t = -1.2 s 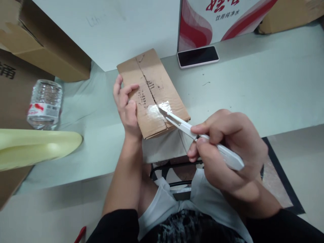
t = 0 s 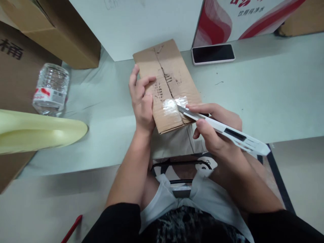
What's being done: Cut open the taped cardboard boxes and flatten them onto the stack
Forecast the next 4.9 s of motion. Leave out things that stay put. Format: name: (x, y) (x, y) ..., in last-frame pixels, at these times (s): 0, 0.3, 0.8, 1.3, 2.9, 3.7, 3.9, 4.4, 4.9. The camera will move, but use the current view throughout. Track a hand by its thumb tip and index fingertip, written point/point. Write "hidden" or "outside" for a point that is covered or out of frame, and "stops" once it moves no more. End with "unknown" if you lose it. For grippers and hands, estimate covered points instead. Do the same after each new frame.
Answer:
small taped cardboard box: (168, 86) (169, 87) (171, 88) (170, 88) (180, 84) (152, 79) (161, 129) (184, 138) (185, 130)
white utility knife: (224, 130) (228, 129) (248, 138) (240, 146) (297, 125) (214, 103) (231, 107) stops
left hand: (149, 95)/(153, 84) (149, 90)/(153, 82) (150, 91)/(154, 83) (150, 95)/(155, 83) (186, 138)/(167, 80) (102, 92)/(99, 92) (122, 93)/(128, 96) unknown
right hand: (194, 120)/(188, 113) (201, 120)/(193, 115) (209, 125)/(199, 122) (202, 126)/(192, 122) (270, 115)/(282, 117) (216, 107)/(215, 93) (240, 103)/(224, 87) (244, 145)/(210, 127) (235, 114)/(213, 92)

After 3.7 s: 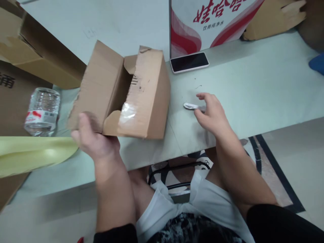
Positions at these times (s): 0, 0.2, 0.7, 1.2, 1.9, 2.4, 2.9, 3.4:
small taped cardboard box: (129, 95) (143, 138) (161, 144) (166, 135) (158, 128) (152, 116) (151, 114) (156, 108)
white utility knife: (195, 107) (204, 110) stops
left hand: (83, 112)/(82, 112) (102, 110)/(110, 111) unknown
right hand: (196, 110)/(195, 97) (204, 107)/(194, 94) (206, 144)/(187, 130) (201, 117)/(187, 98) (209, 99)/(206, 86) (188, 116)/(187, 97) (218, 94)/(213, 94) (162, 140)/(164, 131)

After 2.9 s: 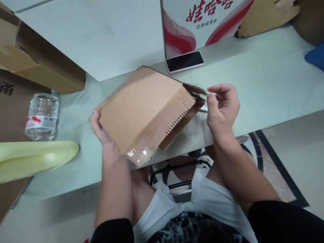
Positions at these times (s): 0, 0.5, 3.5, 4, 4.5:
small taped cardboard box: (148, 115) (152, 108) outside (273, 3) (267, 11)
left hand: (94, 109)/(111, 103) (103, 110)/(115, 106) (118, 100)/(135, 102) (111, 101)/(131, 103) (79, 107)/(109, 104)
right hand: (212, 93)/(208, 93) (160, 140)/(161, 131) (246, 28)/(247, 32) unknown

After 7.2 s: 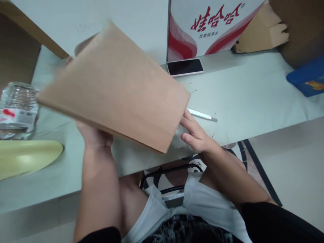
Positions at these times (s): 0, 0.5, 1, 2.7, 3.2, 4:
white utility knife: (201, 115) (201, 115) (201, 115) (204, 148) (191, 150) (206, 158)
small taped cardboard box: (119, 91) (163, 97) (148, 103) (158, 101) (155, 102) (158, 102)
right hand: (179, 139)/(164, 120) (189, 126)/(179, 106) (178, 136)/(164, 112) (191, 162)/(188, 150) (176, 162)/(177, 157) (195, 169)/(190, 160)

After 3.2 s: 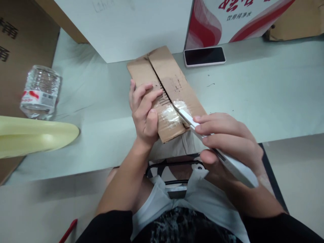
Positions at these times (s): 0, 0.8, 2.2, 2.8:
white utility knife: (215, 146) (233, 156) (248, 107) (229, 116)
small taped cardboard box: (166, 93) (168, 94) (167, 92) (173, 86)
left hand: (153, 109)/(163, 93) (155, 111)/(166, 94) (151, 103)/(146, 80) (184, 135)/(163, 82)
right hand: (197, 156)/(196, 151) (219, 167)/(210, 156) (219, 106)/(222, 90) (202, 113)/(190, 101)

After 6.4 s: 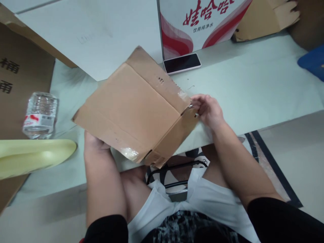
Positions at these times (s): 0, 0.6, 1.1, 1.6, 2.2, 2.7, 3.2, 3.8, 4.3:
small taped cardboard box: (139, 108) (158, 132) (155, 131) (141, 99) (154, 87) (237, 23) outside (273, 7) (268, 9)
right hand: (200, 96)/(188, 101) (193, 111)/(181, 109) (189, 102)/(189, 87) (191, 107)/(182, 105) (213, 98)/(207, 92) unknown

